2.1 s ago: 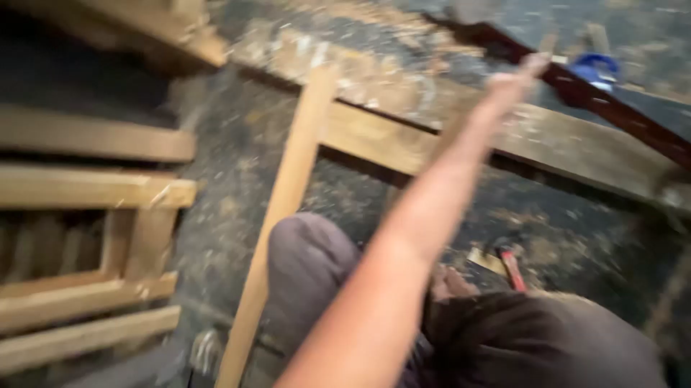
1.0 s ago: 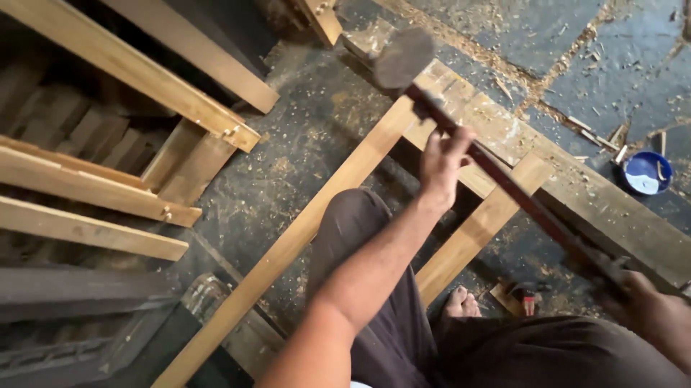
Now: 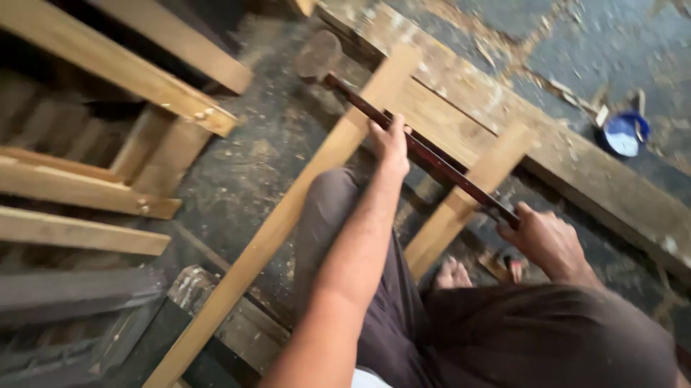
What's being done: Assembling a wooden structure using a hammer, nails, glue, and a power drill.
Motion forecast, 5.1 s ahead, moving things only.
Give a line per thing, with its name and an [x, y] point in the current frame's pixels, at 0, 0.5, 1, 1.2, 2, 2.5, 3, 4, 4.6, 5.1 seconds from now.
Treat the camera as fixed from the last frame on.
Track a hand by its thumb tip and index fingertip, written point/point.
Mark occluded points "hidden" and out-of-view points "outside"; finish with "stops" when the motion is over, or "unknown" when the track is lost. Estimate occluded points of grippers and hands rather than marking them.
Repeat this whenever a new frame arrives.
long red bar clamp: [486, 202] [495, 200] [495, 212] [497, 218] [486, 201] [492, 203] [483, 207] [463, 186] [476, 208] [476, 201]
left hand: [398, 114]/[376, 110] [421, 116]/[398, 104] [491, 207]/[488, 203] [496, 216]/[496, 213] [481, 206]/[481, 197] [489, 212]/[496, 191] [358, 55]/[339, 34] [342, 50]/[330, 53] [324, 89]/[324, 92] [301, 58]/[310, 81]
right hand: [500, 228]/[517, 219] [506, 228]/[521, 217] [500, 233]/[514, 209] [510, 242]/[526, 231] [503, 225]/[518, 217] [502, 233]/[513, 221] [498, 233]/[510, 221] [380, 136]/[393, 138] [382, 137]/[397, 143] [382, 140]/[397, 147]

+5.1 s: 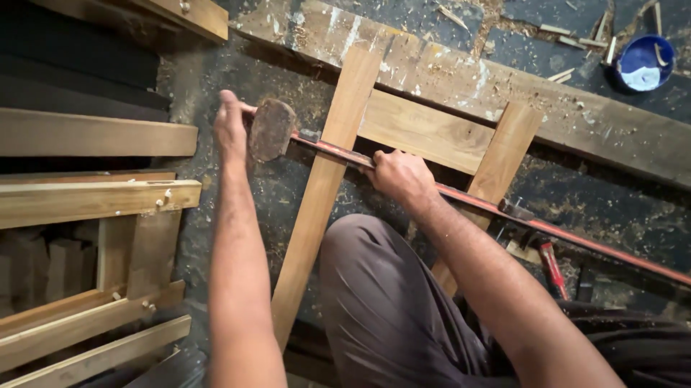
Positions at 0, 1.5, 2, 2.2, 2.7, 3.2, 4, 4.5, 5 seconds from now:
long red bar clamp: [491, 208] [487, 214] [504, 216] [503, 215] [505, 217] [488, 217] [496, 212] [505, 211] [501, 214]
left hand: [230, 95]/[254, 113] [257, 110]/[258, 107] [237, 58]/[241, 62] [242, 74]/[231, 50] [227, 111]/[240, 101] [241, 134]/[243, 133] [251, 128]/[256, 129] [264, 121]/[269, 107] [248, 64]/[253, 72]

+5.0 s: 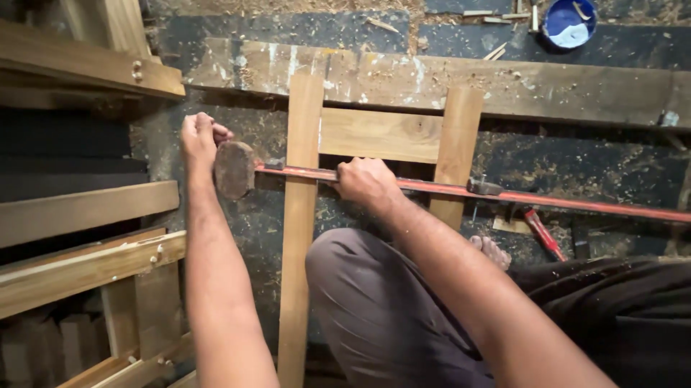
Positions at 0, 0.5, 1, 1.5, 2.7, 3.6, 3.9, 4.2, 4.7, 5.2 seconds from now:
long red bar clamp: [462, 192] [475, 195] [476, 195] [483, 190] [439, 190] [447, 179] [437, 188] [472, 204] [460, 204] [460, 204]
red-handled claw hammer: [544, 236] [544, 236] [544, 236] [544, 236] [544, 236] [544, 236] [544, 236] [544, 236] [538, 230] [611, 73]
wooden frame with two legs and a crosspiece: [380, 136] [380, 136] [380, 136] [380, 136] [380, 136] [380, 136] [380, 136] [380, 136] [367, 127] [373, 135]
left hand: [202, 116]/[210, 120] [195, 122]/[206, 140] [202, 156]/[208, 150] [223, 171]/[214, 175] [227, 161]/[216, 162] [222, 168]/[219, 174] [206, 166]/[207, 161] [228, 183]/[194, 176] [268, 201]/[274, 222] [275, 206]/[282, 228]
right hand: [332, 185]/[350, 183] [330, 185]/[350, 182] [328, 191]/[353, 185] [332, 189]/[352, 185] [409, 167]/[423, 150] [518, 200]/[536, 189] [507, 210]/[527, 192] [547, 247]/[573, 208] [663, 255]/[664, 226] [645, 157]/[636, 146]

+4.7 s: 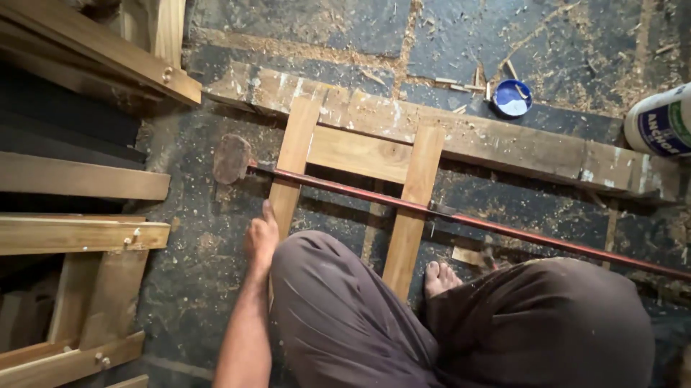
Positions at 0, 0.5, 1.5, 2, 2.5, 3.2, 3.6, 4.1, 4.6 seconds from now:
red-handled claw hammer: [491, 261] [540, 138] [511, 88] [547, 40] [493, 127] [474, 103] [462, 132] [453, 139] [402, 164]
right hand: [573, 263]/[575, 244] [553, 184]/[550, 181] [522, 110]/[520, 112] [519, 93]/[517, 98] [525, 132]/[520, 129] [483, 125]/[478, 125] [479, 143]/[476, 138] [468, 152]/[469, 143] [410, 176]/[419, 167]

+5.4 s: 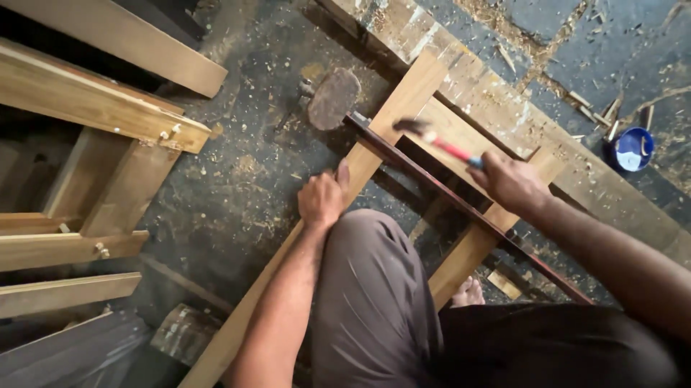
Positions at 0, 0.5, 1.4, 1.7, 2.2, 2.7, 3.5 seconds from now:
long red bar clamp: [491, 230] [491, 230] [496, 233] [502, 234] [499, 237] [502, 243] [544, 255]
red-handled claw hammer: [453, 151] [538, 163] [583, 267] stops
wooden frame with two legs and a crosspiece: [459, 142] [462, 148] [493, 160] stops
left hand: [345, 162]/[334, 182] [345, 160]/[330, 166] [443, 124]/[460, 102] [426, 134]/[440, 118] [500, 178]/[536, 168] [526, 199]/[548, 188] [545, 171]/[538, 175]
right hand: [471, 169]/[489, 167] [544, 197]/[558, 197] [610, 302]/[608, 295] [625, 292]/[617, 291] [646, 312]/[648, 309] [600, 284]/[600, 283] [631, 327]/[646, 322]

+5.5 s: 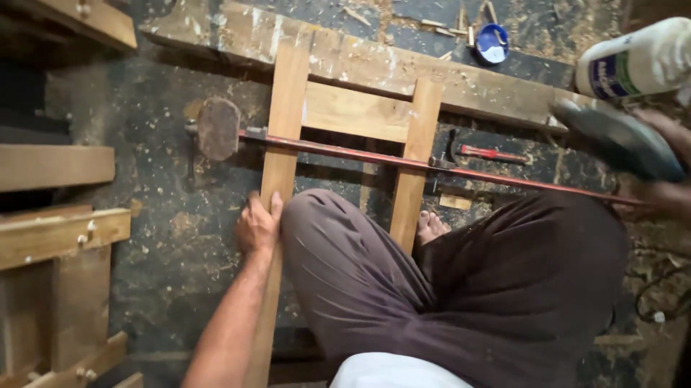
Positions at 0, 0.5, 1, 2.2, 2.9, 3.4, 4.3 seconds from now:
teal corded power drill: [621, 140] [460, 122] [443, 115] [428, 115] [417, 117] [430, 137] [412, 124]
left hand: [277, 195]/[260, 197] [275, 194]/[261, 198] [274, 191]/[261, 196] [275, 238]/[245, 217] [282, 251]/[246, 227] [278, 248]/[243, 228] [284, 253]/[247, 232]
right hand: [622, 177]/[628, 112] [483, 154]/[480, 128] [467, 154]/[462, 129] [449, 157]/[460, 116] [452, 158]/[454, 118] [464, 157]/[468, 126] [454, 159]/[456, 119]

